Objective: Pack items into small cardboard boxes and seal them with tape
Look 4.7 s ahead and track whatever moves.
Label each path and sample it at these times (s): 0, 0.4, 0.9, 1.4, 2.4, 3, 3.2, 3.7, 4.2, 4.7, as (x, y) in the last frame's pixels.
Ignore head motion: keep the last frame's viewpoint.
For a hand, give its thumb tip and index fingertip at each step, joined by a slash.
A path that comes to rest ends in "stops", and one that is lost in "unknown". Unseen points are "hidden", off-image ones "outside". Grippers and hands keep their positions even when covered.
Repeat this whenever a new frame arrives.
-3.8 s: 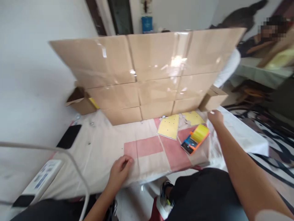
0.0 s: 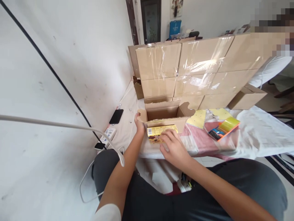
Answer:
small brown cardboard box: (165, 118) (166, 119) (170, 126) (172, 130) (171, 123) (174, 129) (174, 129) (172, 131) (170, 132) (170, 132)
yellow product carton: (162, 133) (160, 142) (177, 119) (169, 123) (176, 127) stops
left hand: (138, 111)/(142, 111) (144, 116)/(145, 113) (155, 133)/(154, 129) (156, 138)/(153, 135) (154, 128)/(151, 129) (157, 133)/(151, 134) (158, 130)/(153, 129) (164, 130)/(166, 125) (159, 131)/(161, 126) (159, 129)/(161, 125)
right hand: (162, 144)/(158, 139) (167, 145)/(163, 139) (183, 120)/(177, 109) (179, 123)/(172, 120) (194, 112)/(195, 105) (193, 120)/(190, 116) (190, 121)/(188, 117) (189, 124)/(181, 122) (185, 126)/(178, 122) (184, 125)/(177, 122)

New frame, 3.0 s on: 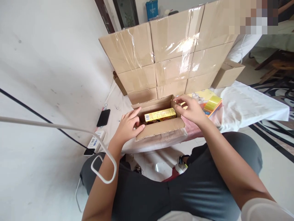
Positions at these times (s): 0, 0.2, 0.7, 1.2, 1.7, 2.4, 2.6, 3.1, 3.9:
small brown cardboard box: (158, 119) (158, 118) (158, 121) (156, 122) (155, 123) (152, 121) (151, 119) stops
left hand: (143, 126)/(136, 129) (143, 123)/(138, 124) (150, 122)/(152, 116) (145, 123)/(147, 118) (145, 122)/(147, 117) (136, 120)/(138, 117) (121, 117)/(121, 113) (128, 121)/(131, 110) (138, 119)/(140, 120)
right hand: (176, 106)/(173, 102) (173, 108)/(171, 104) (171, 110)/(165, 110) (169, 113)/(162, 111) (168, 113)/(162, 111) (167, 112)/(160, 109) (165, 111)/(159, 108) (165, 112)/(159, 107) (163, 112)/(160, 97)

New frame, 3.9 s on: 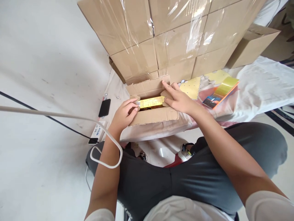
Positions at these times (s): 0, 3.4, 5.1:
orange and blue tape dispenser with yellow roll: (221, 93) (193, 113) (220, 95)
left hand: (136, 109)/(139, 109) (188, 131)/(181, 138) (175, 124)/(175, 128)
right hand: (165, 99)/(161, 81) (199, 115)/(193, 121) (233, 78)/(239, 82)

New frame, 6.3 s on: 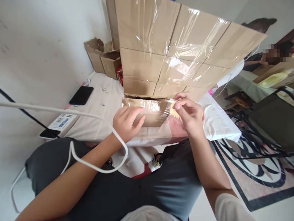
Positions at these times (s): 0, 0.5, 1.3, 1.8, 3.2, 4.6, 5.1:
small brown cardboard box: (148, 112) (145, 109) (146, 110) (144, 112) (143, 108) (145, 107) (141, 105)
strip of clear tape: (156, 108) (142, 100) (141, 100) (138, 100) (133, 104) stops
left hand: (143, 117)/(144, 110) (137, 115)/(139, 99) (138, 118)/(144, 107) (141, 117)/(148, 109) (144, 118)/(147, 108) (147, 122)/(145, 108) (145, 123)/(147, 107)
right hand: (175, 105)/(175, 110) (151, 93)/(152, 96) (150, 95)/(154, 90) (147, 96)/(152, 102) (170, 105)/(168, 101) unknown

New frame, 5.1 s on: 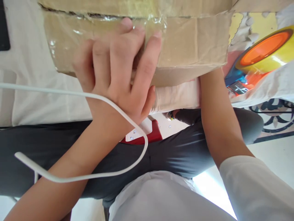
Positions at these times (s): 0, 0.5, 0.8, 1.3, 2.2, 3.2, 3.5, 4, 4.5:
small brown cardboard box: (136, 31) (129, 23) (130, 23) (131, 24) (133, 30) (150, 31) (156, 37) (161, 40) (161, 38)
small white and blue sticker: hidden hidden hidden hidden (218, 17) (211, 51) (203, 56) (202, 54) (199, 55)
left hand: (151, 91)/(156, 34) (151, 91)/(165, 41) (152, 91)/(163, 31) (153, 91)/(166, 40) (152, 93)/(167, 39) (149, 87)/(174, 31) (147, 89)/(168, 32) (149, 92)/(170, 36) (150, 93)/(173, 41)

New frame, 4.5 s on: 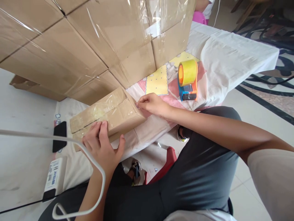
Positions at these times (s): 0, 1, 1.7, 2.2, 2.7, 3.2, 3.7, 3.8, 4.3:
small brown cardboard box: (108, 117) (108, 118) (109, 118) (106, 120) (107, 120) (106, 123) (111, 118) (112, 117) (107, 118)
left hand: (122, 136)/(107, 120) (122, 136)/(102, 120) (123, 135)/(104, 120) (121, 136)/(104, 121) (122, 136)/(104, 120) (121, 140)/(106, 122) (119, 137)/(106, 120) (118, 136)/(106, 120) (114, 133)/(103, 121)
right hand: (137, 105)/(139, 108) (135, 109)/(135, 118) (138, 106)/(134, 109) (132, 105)/(134, 107) (135, 108)/(133, 107) (136, 111)/(126, 98) (135, 115)/(127, 109) (135, 114)/(129, 108) (135, 113)/(126, 108)

